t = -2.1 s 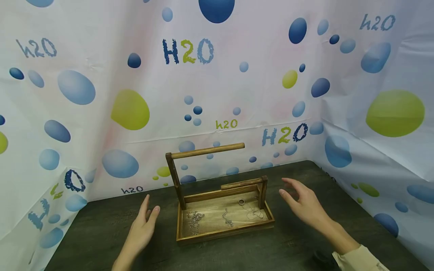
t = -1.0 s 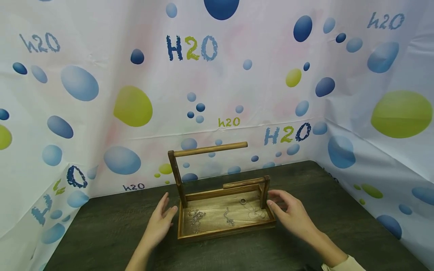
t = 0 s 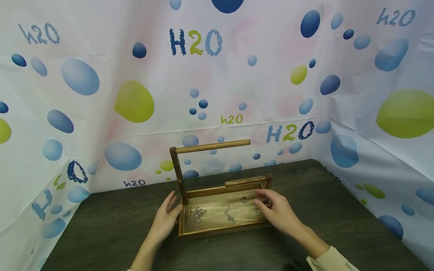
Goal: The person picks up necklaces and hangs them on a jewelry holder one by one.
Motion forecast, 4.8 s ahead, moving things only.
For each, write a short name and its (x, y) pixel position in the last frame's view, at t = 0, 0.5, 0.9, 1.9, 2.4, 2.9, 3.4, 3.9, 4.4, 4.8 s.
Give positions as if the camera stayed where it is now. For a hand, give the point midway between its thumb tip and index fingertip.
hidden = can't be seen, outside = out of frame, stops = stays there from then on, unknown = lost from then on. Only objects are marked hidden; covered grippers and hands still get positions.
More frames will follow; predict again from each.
thin necklace with ring pendant: (248, 204) (248, 204) (248, 204) (248, 204) (241, 196) hidden hidden hidden hidden hidden
left hand: (176, 198) (178, 199) (178, 200) (182, 206) stops
right hand: (253, 198) (248, 199) (245, 200) (240, 197) stops

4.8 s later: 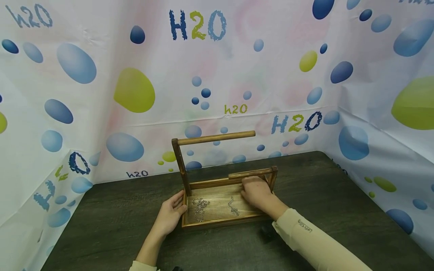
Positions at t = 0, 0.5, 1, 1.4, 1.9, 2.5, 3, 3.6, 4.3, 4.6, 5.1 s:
thin necklace with ring pendant: hidden hidden hidden hidden hidden hidden (240, 203) (241, 204) (246, 207) (245, 208) (225, 204)
right hand: (243, 191) (239, 193) (241, 196) (247, 192) (247, 197) (250, 202) (240, 200) (239, 197) (249, 205) (236, 204) (218, 187)

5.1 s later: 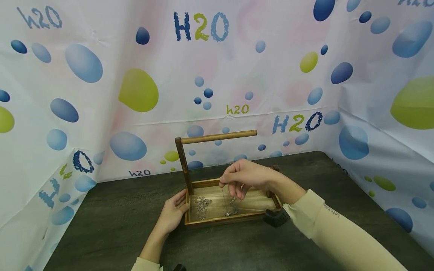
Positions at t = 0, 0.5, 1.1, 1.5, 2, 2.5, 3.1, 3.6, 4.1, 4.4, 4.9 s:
thin necklace with ring pendant: (227, 201) (219, 193) (206, 178) (208, 169) (208, 162) (218, 159) (234, 152) (246, 148) (260, 145) (264, 144) (251, 146)
right hand: (221, 185) (206, 169) (194, 147) (192, 137) (195, 131) (207, 126) (226, 121) (240, 116) (256, 112) (259, 111) (246, 114)

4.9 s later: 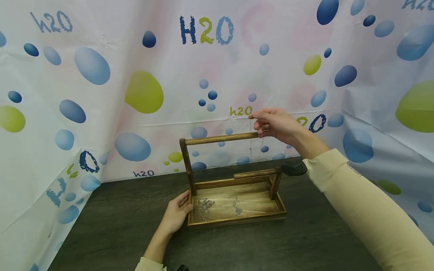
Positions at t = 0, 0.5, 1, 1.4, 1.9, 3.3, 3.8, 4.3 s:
thin necklace with ring pendant: (255, 148) (236, 155) (218, 160) (212, 161) (203, 165) (200, 169) stops
right hand: (250, 116) (228, 124) (209, 128) (199, 130) (191, 137) (193, 153) (199, 162) (210, 196)

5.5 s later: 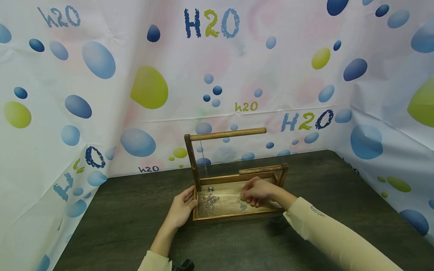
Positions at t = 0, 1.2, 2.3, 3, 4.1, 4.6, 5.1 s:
thin silver chain necklace: (242, 204) (242, 206) (239, 206) hidden (217, 202) (216, 193) (217, 181)
right hand: (242, 198) (242, 200) (226, 193) (239, 197) (211, 191) (206, 170) (207, 155)

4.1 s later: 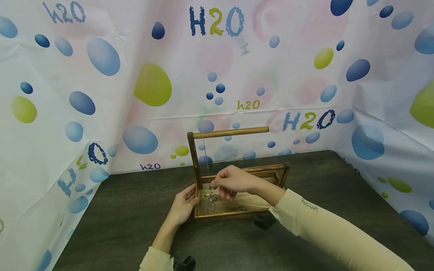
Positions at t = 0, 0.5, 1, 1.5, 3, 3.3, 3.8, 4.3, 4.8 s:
thin silver chain necklace: (220, 198) (220, 190) (220, 179) (225, 169) (255, 158) (261, 156) (276, 155) (274, 152) (259, 151)
right hand: (213, 188) (209, 167) (210, 153) (212, 143) (247, 131) (256, 130) (271, 128) (268, 124) (253, 122)

